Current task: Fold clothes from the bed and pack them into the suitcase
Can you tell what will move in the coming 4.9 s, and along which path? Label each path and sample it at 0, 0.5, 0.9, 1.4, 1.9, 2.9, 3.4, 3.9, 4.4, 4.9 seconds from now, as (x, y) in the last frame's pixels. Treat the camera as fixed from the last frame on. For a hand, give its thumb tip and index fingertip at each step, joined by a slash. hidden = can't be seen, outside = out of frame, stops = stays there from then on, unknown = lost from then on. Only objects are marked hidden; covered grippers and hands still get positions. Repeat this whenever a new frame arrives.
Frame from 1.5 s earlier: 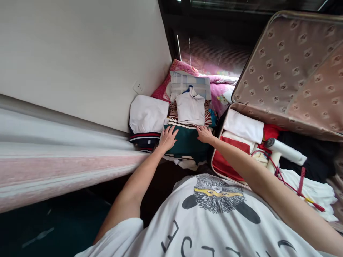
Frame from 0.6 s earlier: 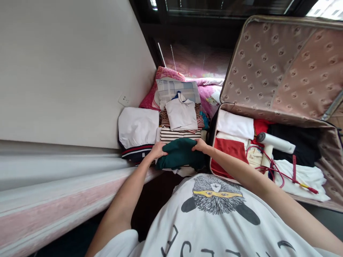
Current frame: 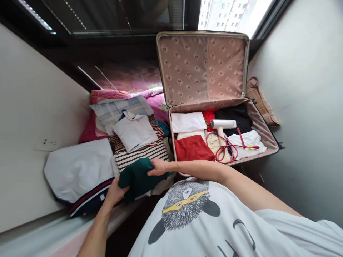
dark green garment: (140, 177) (170, 137) (218, 102) (219, 111) (216, 114) stops
white shirt with blue collar: (135, 131) (135, 131) (135, 131) (135, 131) (135, 131) (135, 128) (131, 132) (195, 129) (261, 129) (252, 133)
left hand: (130, 184)/(128, 180) (154, 145)/(146, 139) (207, 105)/(202, 101) (210, 115)/(211, 108) (208, 120)/(213, 115) (133, 131)/(129, 134) (127, 130)/(124, 126) (199, 137)/(194, 130) (252, 139)/(246, 129) (247, 150)/(239, 135)
right hand: (144, 166)/(143, 161) (187, 130)/(186, 126) (228, 101)/(227, 99) (224, 112)/(225, 107) (220, 114)/(220, 113) (195, 141)/(192, 138) (182, 144)/(179, 139) (212, 122)/(196, 126) (267, 122)/(260, 122) (257, 133)/(257, 124)

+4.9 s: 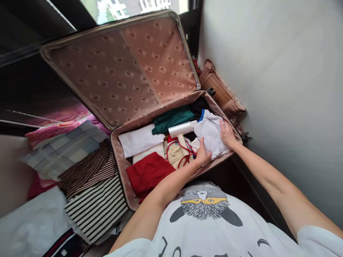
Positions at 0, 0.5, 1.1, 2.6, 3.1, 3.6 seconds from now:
black and white striped garment: (98, 208) (98, 208) (98, 208) (70, 222) (50, 232) (96, 212)
left hand: (212, 153)/(203, 137) (171, 173)/(171, 166) (84, 208)/(85, 201) (74, 216)/(85, 206) (64, 220)/(78, 205) (120, 216)/(120, 203)
right hand: (219, 131)/(219, 120) (206, 149)/(207, 137) (178, 158)/(181, 152) (149, 179)/(148, 170) (148, 183)/(145, 175) (159, 184)/(158, 178)

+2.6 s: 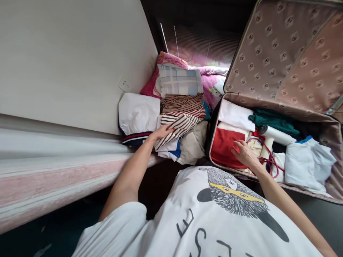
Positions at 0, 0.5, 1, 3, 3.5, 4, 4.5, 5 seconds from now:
black and white striped garment: (177, 130) (180, 127) (183, 137) (189, 133) stops
brown striped garment: (182, 104) (182, 104) (182, 104) hidden (314, 123) (300, 125) (296, 127) (296, 127)
left hand: (177, 128)/(178, 127) (182, 126)/(182, 124) (188, 152)/(190, 144) unknown
right hand: (233, 148)/(232, 142) (236, 152)/(235, 144) (240, 159)/(236, 154) (281, 138)/(257, 122) (329, 137)/(331, 128) (291, 132)/(300, 126) (293, 137)/(295, 135) (261, 145)/(261, 140)

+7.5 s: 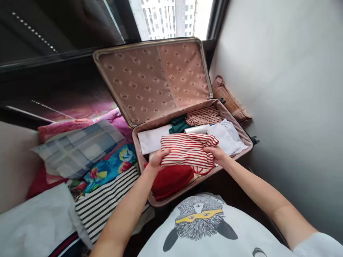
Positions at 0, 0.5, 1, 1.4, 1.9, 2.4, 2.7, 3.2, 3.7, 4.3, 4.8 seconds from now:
brown striped garment: (203, 116) (203, 116) (203, 116) (203, 116) (203, 116) (203, 116) (203, 116) (198, 117) stops
red and white striped garment: (189, 151) (223, 124) (202, 117) (205, 114) (204, 115) (204, 115) (207, 113) (215, 111) (221, 112) stops
left hand: (171, 150)/(174, 147) (215, 115)/(211, 111) (195, 122)/(190, 115) (196, 121)/(198, 116) (170, 149)/(172, 144) (132, 185)/(133, 184) (155, 162)/(156, 161) (193, 119)/(190, 120) (191, 119)/(191, 115) (203, 124)/(204, 123) (190, 118)/(189, 120)
right hand: (203, 150)/(202, 144) (230, 129)/(231, 127) (212, 111)/(215, 103) (202, 121)/(205, 114) (190, 125)/(191, 117) (190, 121)/(196, 113) (199, 116)/(198, 114) (216, 112)/(214, 111) (224, 114)/(222, 111) stops

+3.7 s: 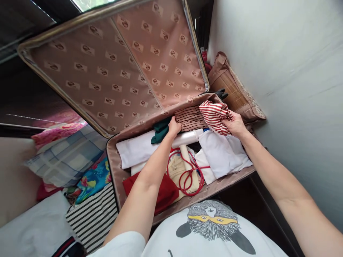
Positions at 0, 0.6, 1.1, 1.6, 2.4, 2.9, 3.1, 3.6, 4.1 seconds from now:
red and white striped garment: (216, 116) (214, 118) (214, 118) (213, 118) (202, 116) (193, 120) (194, 119) (200, 116) (197, 116)
left hand: (180, 122)/(180, 117) (194, 130)/(196, 128) (178, 122)/(178, 122) unknown
right hand: (220, 120)/(218, 115) (219, 121)/(217, 116) (218, 122)/(217, 117) (217, 123)/(215, 117) (182, 127)/(184, 113) (209, 115)/(208, 104) (211, 111)/(211, 103) (203, 117)/(200, 108) (207, 114)/(206, 105)

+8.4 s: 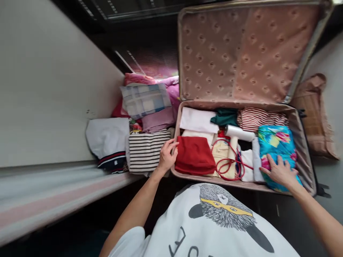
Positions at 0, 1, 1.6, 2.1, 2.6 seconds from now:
light pink garment: (159, 120) (154, 117) (134, 109) (191, 138) (240, 165)
left hand: (174, 148)/(178, 144) (158, 113)/(160, 114) (122, 109)/(128, 109) (199, 149)/(200, 146) (253, 196)/(255, 172)
right hand: (260, 163)/(267, 155) (200, 156)/(201, 148) (160, 137)/(164, 127) (203, 134)/(192, 134) (265, 152)/(251, 153)

